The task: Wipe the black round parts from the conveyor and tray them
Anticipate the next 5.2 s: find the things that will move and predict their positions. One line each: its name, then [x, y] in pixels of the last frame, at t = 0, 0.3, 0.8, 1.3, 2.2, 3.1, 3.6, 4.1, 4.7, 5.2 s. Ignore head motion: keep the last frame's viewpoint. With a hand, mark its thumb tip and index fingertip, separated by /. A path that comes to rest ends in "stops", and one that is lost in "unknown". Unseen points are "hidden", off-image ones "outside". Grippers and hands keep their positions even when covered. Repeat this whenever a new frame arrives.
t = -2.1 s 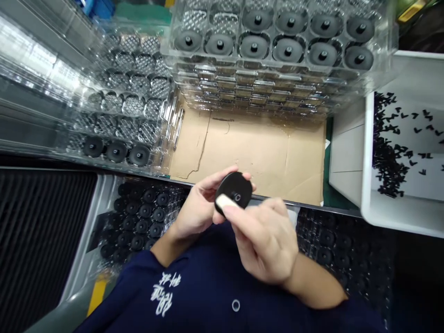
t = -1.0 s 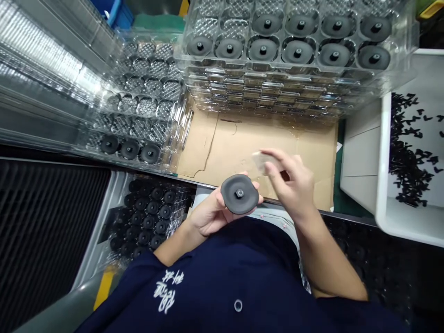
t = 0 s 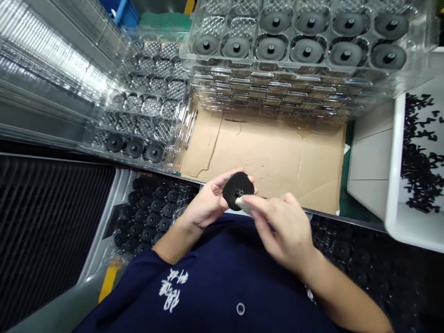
black round plastic part: [238, 191] [240, 200] [240, 193] [238, 187] [234, 188] [237, 197] [234, 194] [223, 188] [232, 200] [224, 223]
cream wedge sponge: [243, 203] [232, 183] [287, 183] [242, 222] [241, 202] [260, 182] [276, 180] [272, 178] stops
left hand: [241, 204]/[244, 169] [239, 201]/[252, 190] [228, 192]/[250, 175] [237, 193]/[241, 169] [235, 205]/[236, 166] [237, 206]/[241, 177] [226, 202]/[237, 175] [219, 202]/[223, 169] [235, 228]/[212, 174] [216, 240]/[225, 200]
right hand: [251, 208]/[239, 195] [251, 187]/[233, 183] [287, 186]/[283, 171] [257, 218]/[242, 209] [253, 201]/[244, 194] [267, 185]/[258, 169] [278, 183]/[275, 170] [274, 176]/[269, 168] [254, 196]/[250, 182] [238, 224]/[227, 225]

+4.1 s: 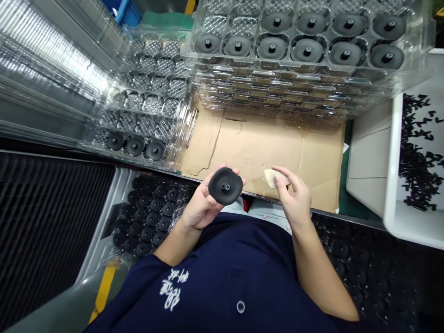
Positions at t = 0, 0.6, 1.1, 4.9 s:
black round plastic part: [225, 186] [233, 199] [225, 220] hidden
left hand: [222, 199]/[224, 168] [237, 226]/[215, 171] [219, 236]/[227, 198] [209, 208]/[213, 199]
right hand: [274, 175]/[269, 167] [255, 195]/[251, 181] [239, 222]/[229, 223] [227, 186]/[228, 185]

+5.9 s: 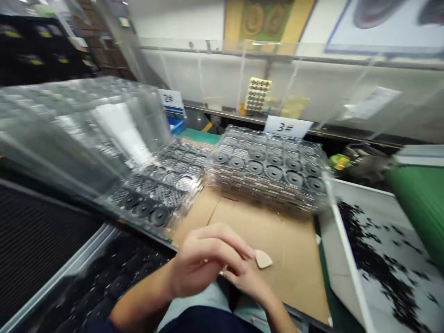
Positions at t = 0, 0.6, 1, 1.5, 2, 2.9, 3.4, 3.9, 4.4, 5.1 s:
black round plastic part: hidden hidden outside [319, 277] [222, 260] [216, 261] [227, 265] [237, 267] [240, 269] [238, 276]
left hand: [232, 249]/[249, 265] [226, 255]/[235, 252] [226, 254]/[234, 252] [259, 239]/[278, 246] [220, 235]/[240, 235] [205, 237]/[223, 235] [215, 241]/[233, 243] [223, 254]/[234, 245] [226, 265]/[233, 249] [225, 259]/[237, 254]
right hand: [230, 274]/[224, 268] outside outside [313, 287]/[324, 232] [247, 289]/[269, 244] [217, 284]/[224, 269] [229, 284]/[232, 272] [251, 277]/[238, 270] [255, 274]/[244, 269] [253, 271]/[242, 271]

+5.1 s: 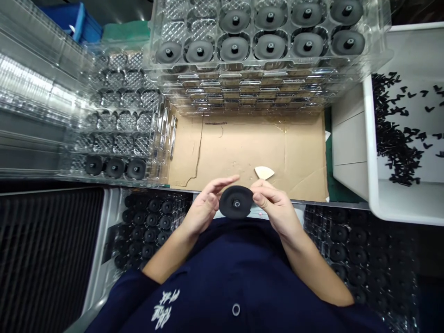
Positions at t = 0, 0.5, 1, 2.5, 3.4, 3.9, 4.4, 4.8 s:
cream wedge sponge: [264, 172] [264, 172] [263, 172] hidden [212, 178] [196, 215] [199, 209] [249, 179]
black round plastic part: [236, 203] [228, 214] [212, 202] hidden [222, 204] [224, 202] [225, 201] [218, 202]
left hand: [214, 195]/[230, 182] [210, 210]/[236, 193] [199, 208]/[214, 182] unknown
right hand: [251, 194]/[240, 196] [237, 197]/[229, 205] [260, 174]/[262, 166] [232, 198]/[215, 190] [221, 196]/[208, 181] [218, 224]/[195, 222] [215, 204]/[199, 193] [253, 174]/[249, 169]

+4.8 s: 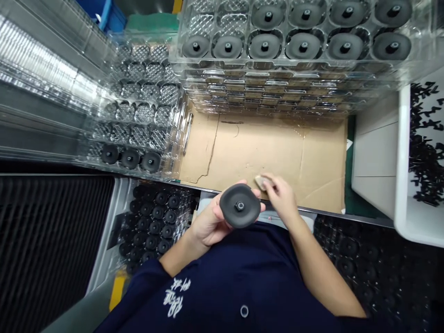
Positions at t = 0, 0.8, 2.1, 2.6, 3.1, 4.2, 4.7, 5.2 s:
cream wedge sponge: [262, 182] [250, 184] [237, 223] [260, 210] [242, 186] [247, 175] [270, 180] [251, 184]
black round plastic part: [239, 205] [233, 205] [244, 215] [242, 208] [237, 214] [228, 195] [236, 205] hidden
left hand: [228, 207]/[245, 185] [219, 207]/[241, 188] [242, 239]/[242, 183] [246, 225]/[243, 187] [224, 217]/[245, 192] [221, 203]/[230, 178] [236, 216]/[240, 184] unknown
right hand: [268, 178]/[263, 172] [256, 189]/[240, 185] [249, 234]/[237, 218] [263, 219]/[249, 206] [263, 189]/[245, 182] [251, 179]/[241, 170] [267, 188]/[258, 172] [263, 194]/[245, 190]

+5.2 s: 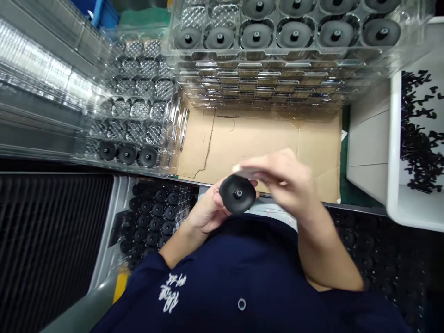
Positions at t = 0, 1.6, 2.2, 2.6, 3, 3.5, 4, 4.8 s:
cream wedge sponge: [244, 171] [220, 187] [267, 161] stops
black round plastic part: hidden [233, 199] [234, 198] [242, 202] [245, 205] stops
right hand: [255, 180]/[238, 176] [240, 188]/[218, 183] [274, 189]/[269, 174] [250, 220]/[250, 180] [252, 223]/[251, 185] [250, 224]/[249, 187] stops

